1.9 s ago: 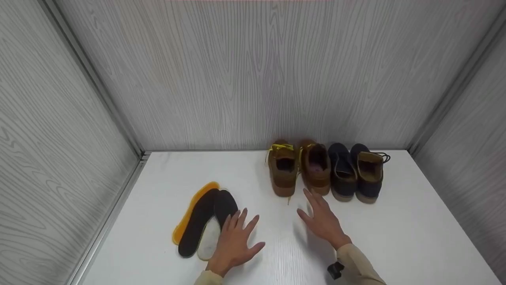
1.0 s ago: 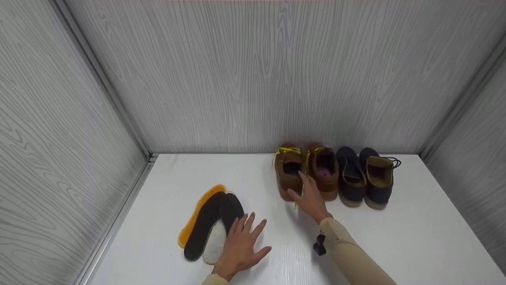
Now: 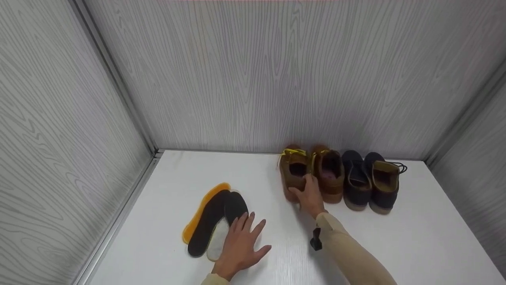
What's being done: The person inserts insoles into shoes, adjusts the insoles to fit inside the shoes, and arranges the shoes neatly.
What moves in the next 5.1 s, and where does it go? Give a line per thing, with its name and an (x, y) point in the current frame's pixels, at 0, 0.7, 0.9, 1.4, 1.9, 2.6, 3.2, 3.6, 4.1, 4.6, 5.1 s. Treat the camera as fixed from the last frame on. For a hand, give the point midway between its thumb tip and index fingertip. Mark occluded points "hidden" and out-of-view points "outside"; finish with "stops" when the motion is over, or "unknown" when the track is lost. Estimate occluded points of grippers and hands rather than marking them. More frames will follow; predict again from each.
brown shoe with yellow laces: (295, 173) (300, 197) (301, 213) (298, 232) (298, 232) (299, 233) (304, 235) (305, 237) (302, 235) stops
right hand: (293, 180) (307, 217) (308, 233) (305, 252) (310, 236) (309, 224) (309, 229) stops

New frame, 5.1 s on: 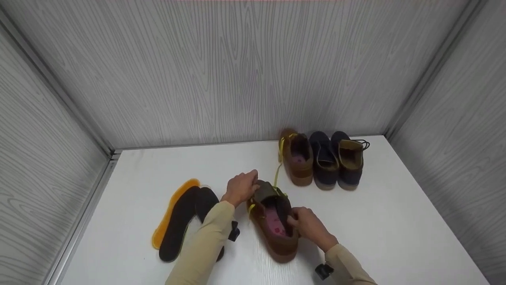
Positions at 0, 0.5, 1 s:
left hand: (254, 181) (251, 178) (226, 197)

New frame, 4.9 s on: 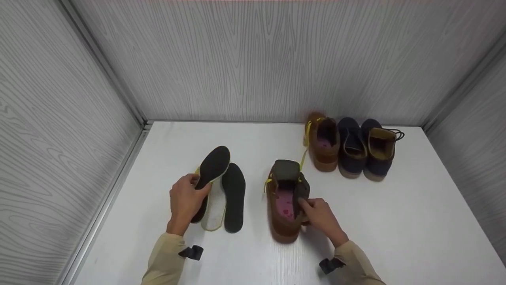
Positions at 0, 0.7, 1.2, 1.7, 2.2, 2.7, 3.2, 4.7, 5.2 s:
black insole: (207, 178) (247, 199) (267, 224) (275, 215) (277, 213) (277, 216) (279, 220) hidden hidden
left hand: (202, 177) (247, 196) (267, 219) (272, 211) (276, 202) (278, 199) (283, 193) (279, 207) (278, 210)
right hand: (296, 201) (284, 206) stops

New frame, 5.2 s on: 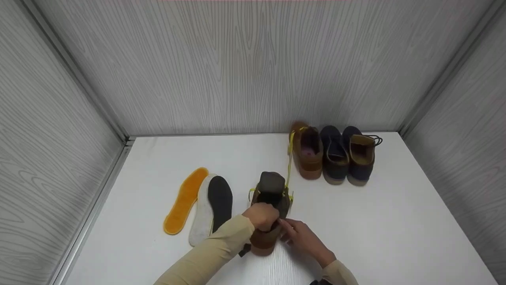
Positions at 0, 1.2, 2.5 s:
left hand: (266, 221) (252, 209) (265, 177)
right hand: (274, 219) (277, 215) (273, 178)

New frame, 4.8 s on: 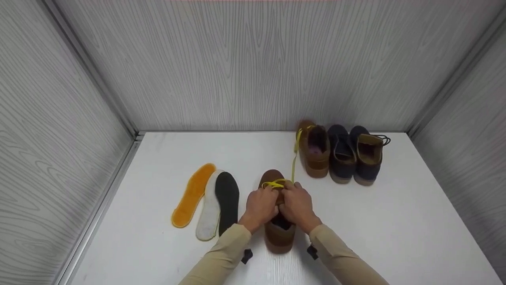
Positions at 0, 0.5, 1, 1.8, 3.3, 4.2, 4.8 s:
brown shoe with yellow laces: (279, 214) (279, 213) (279, 213) (278, 213) (277, 208) (267, 165) (245, 150)
left hand: (271, 196) (272, 197) (271, 198) (272, 198) (271, 221) (261, 178) (240, 159)
right hand: (280, 194) (282, 199) (282, 200) (283, 199) (282, 220) (268, 176) (245, 157)

